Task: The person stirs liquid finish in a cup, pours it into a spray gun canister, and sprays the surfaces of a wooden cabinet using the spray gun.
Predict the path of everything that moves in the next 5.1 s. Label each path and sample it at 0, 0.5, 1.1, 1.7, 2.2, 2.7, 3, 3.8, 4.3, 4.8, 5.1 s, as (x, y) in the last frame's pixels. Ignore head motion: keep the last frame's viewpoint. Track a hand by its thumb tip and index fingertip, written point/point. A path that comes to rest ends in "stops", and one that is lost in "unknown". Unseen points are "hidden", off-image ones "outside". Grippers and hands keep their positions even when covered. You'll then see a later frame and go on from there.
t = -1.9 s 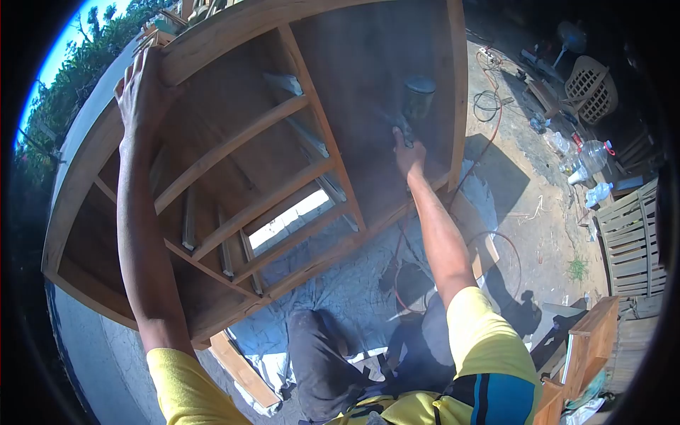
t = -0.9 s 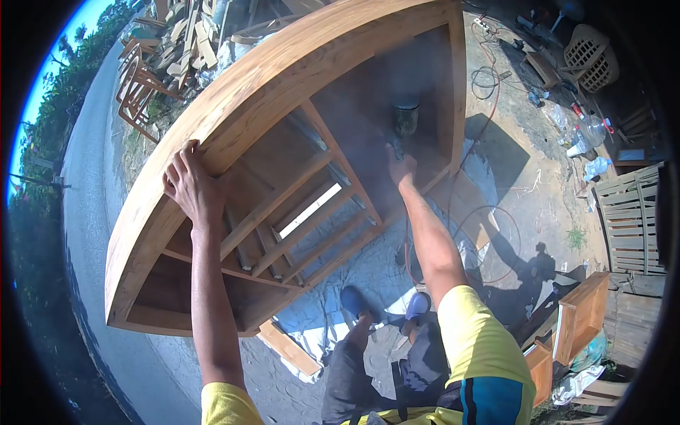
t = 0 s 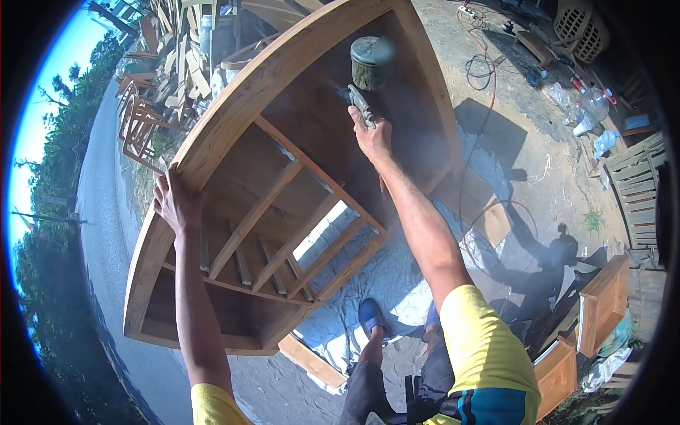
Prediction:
metal spray gun with canister: (365, 83) (382, 104) (396, 154) (400, 158) (398, 106) (411, 58) (412, 86) (425, 110) (417, 53) (416, 96) (420, 121)
left hand: (197, 194)/(175, 165) (200, 193)/(175, 168) (201, 194)/(176, 170) (201, 191)/(173, 168) (200, 198)/(175, 170) (205, 198)/(177, 172) (205, 203)/(177, 173) (207, 203)/(177, 171) (208, 203)/(178, 172) (206, 202)/(177, 170) (205, 197)/(177, 170)
right hand: (346, 111)/(358, 129) (368, 127)/(381, 141) (387, 173)/(395, 182) (392, 180)/(401, 188) (389, 138)/(401, 151) (387, 84)/(397, 96) (393, 105)/(402, 110) (410, 128)/(416, 138) (395, 72)/(400, 91) (398, 112)/(404, 122) (405, 136)/(411, 145)

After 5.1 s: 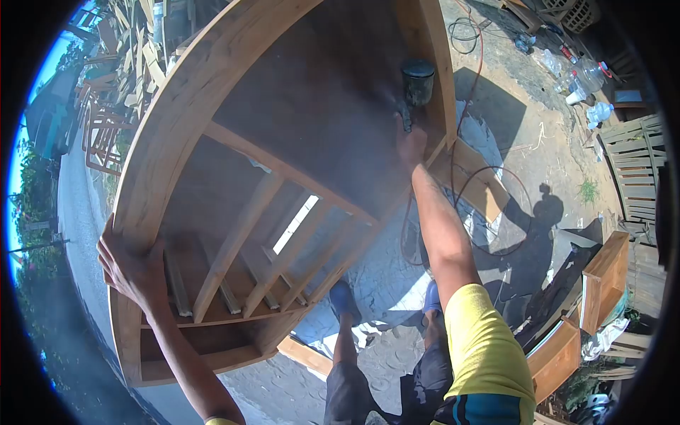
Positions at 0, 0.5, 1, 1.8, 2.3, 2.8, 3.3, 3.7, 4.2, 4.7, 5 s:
metal spray gun with canister: (413, 93) (399, 36) (393, 15) (408, 119) (367, 65) (356, 22) (322, 70) (340, 35) (387, 5) (425, 86) (428, 117)
left hand: (153, 237)/(111, 214) (153, 242)/(110, 214) (150, 237)/(108, 214) (142, 228)/(107, 213) (137, 223)/(101, 211) (143, 223)/(105, 215) (148, 230)/(108, 221) (144, 233)/(109, 225) (147, 231)/(106, 220) (140, 229)/(107, 216) (137, 228)/(106, 215)
right hand: (396, 113)/(403, 122) (376, 65)/(388, 78) (368, 36)/(376, 46) (400, 142)/(409, 142) (362, 98)/(377, 97) (337, 59)/(347, 60) (309, 114)/(314, 123) (318, 79)/(324, 85) (368, 42)/(375, 45) (412, 114)/(420, 115) (415, 139)/(423, 140)

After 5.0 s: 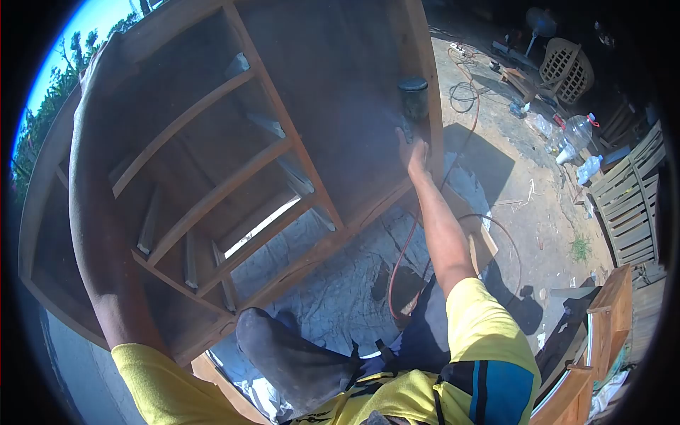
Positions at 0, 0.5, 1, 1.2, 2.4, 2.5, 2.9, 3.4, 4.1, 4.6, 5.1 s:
metal spray gun with canister: (411, 109) (397, 97) (405, 87) (410, 94) (407, 70) (409, 84) (407, 101) (412, 102) (399, 16) (398, 34) (383, 14)
left hand: (127, 70)/(122, 40) (127, 72)/(120, 40) (126, 95)/(122, 42) (123, 100)/(129, 38) (111, 97)/(135, 33) (112, 97)/(135, 35) (111, 97)/(135, 34) (110, 94)/(138, 25) (120, 89)/(133, 29) (129, 77)/(131, 29) (131, 92)/(122, 58)
right hand: (396, 127)/(406, 138) (379, 118)/(391, 130) (384, 118)/(399, 130) (387, 128)/(403, 139) (378, 97)/(390, 83) (383, 111)/(395, 98) (380, 120)/(392, 117) (380, 121)/(392, 132) (368, 36)/(382, 50) (370, 55)/(385, 72) (360, 34)/(376, 49)

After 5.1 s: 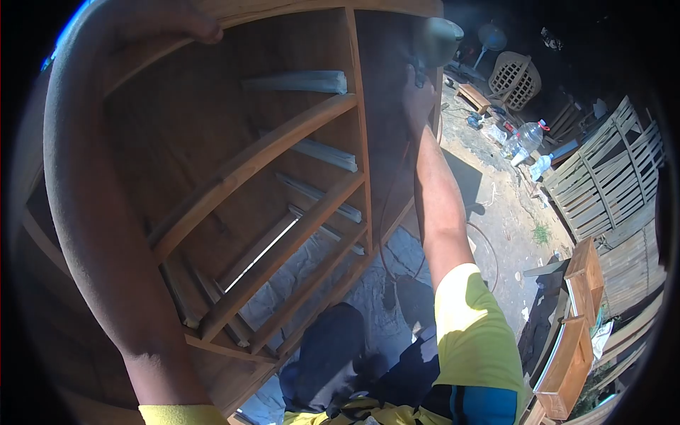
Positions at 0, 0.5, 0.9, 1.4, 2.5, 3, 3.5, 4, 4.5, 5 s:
metal spray gun with canister: (430, 51) (428, 66) (432, 35) (423, 38) (431, 32) (427, 83) (481, 41) (472, 95) (440, 146) (416, 112)
left hand: (219, 50)/outside (191, 37)/outside (193, 37)/outside (192, 38)/outside (189, 37)/outside (189, 34)/outside (193, 37)/outside (184, 38)/outside (186, 35)/outside (178, 43)/outside
right hand: (410, 65)/(413, 79) (407, 84)/(412, 97) (407, 52)/(410, 64) (399, 58)/(404, 71) (407, 50)/(408, 67) (409, 103)/(415, 114) (455, 56)/(456, 72) (457, 107)/(461, 126) (426, 159)/(430, 178) (402, 120)/(408, 137)

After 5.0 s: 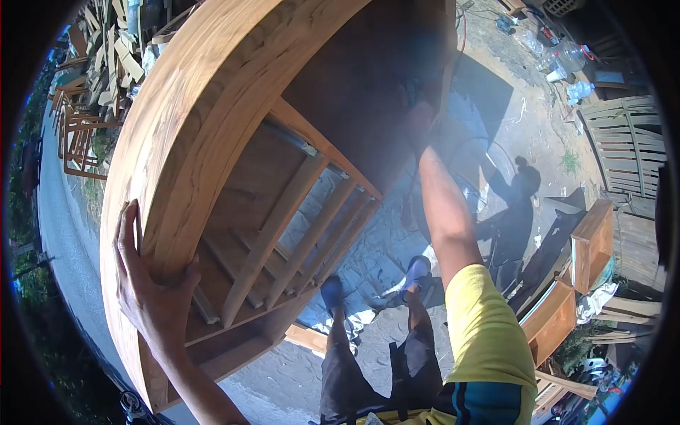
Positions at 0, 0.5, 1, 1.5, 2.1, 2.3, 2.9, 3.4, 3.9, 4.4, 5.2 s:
metal spray gun with canister: (418, 72) (393, 48) (385, 84) (380, 92) (378, 108) (389, 92) (383, 104) (384, 50) (388, 69) (426, 20) (397, 84)
left hand: (184, 267)/(133, 204) (186, 271)/(132, 211) (186, 270)/(133, 209) (183, 270)/(133, 211) (184, 276)/(134, 216) (186, 280)/(134, 222) (191, 275)/(138, 217) (189, 261)/(133, 197) (185, 253)/(128, 192) stops
right hand: (400, 90)/(410, 99) (374, 76)/(381, 86) (374, 107)/(377, 113) (368, 117)/(373, 122) (372, 136)/(374, 135) (383, 124)/(385, 123) (377, 130)/(382, 133) (364, 86)/(363, 106) (367, 94)/(371, 107) (391, 44)/(386, 65) (379, 109)/(388, 119)

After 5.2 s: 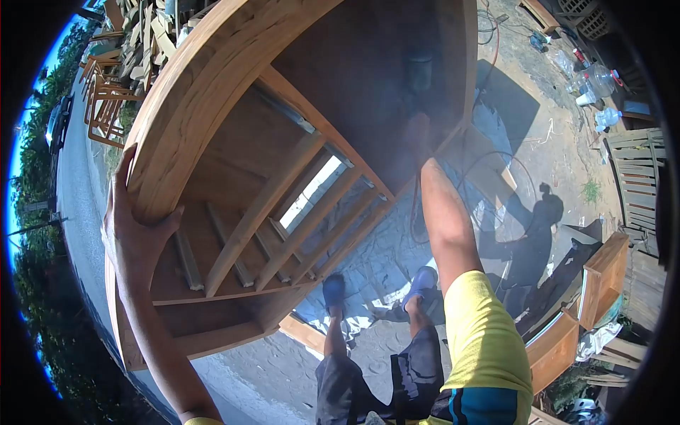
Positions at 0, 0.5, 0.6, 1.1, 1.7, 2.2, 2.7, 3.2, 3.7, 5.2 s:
metal spray gun with canister: (418, 83) (443, 136) (466, 127) (451, 97) (418, 81) (448, 21) (468, 66) (560, 26) (510, 124) (418, 252)
left hand: (172, 213)/(133, 147) (173, 217)/(133, 152) (170, 216)/(132, 151) (174, 221)/(134, 155) (177, 234)/(137, 172) (177, 231)/(138, 164) (180, 231)/(136, 165) (182, 228)/(136, 165) (183, 234)/(142, 167) (178, 211)/(138, 158)
right hand: (397, 106)/(407, 118) (433, 164)/(444, 171) (450, 155)/(461, 164) (435, 125)/(445, 130) (408, 107)/(417, 110) (408, 47)/(416, 56) (441, 89)/(445, 101) (509, 36)/(504, 59) (480, 134)/(477, 148) (409, 282)/(411, 281)

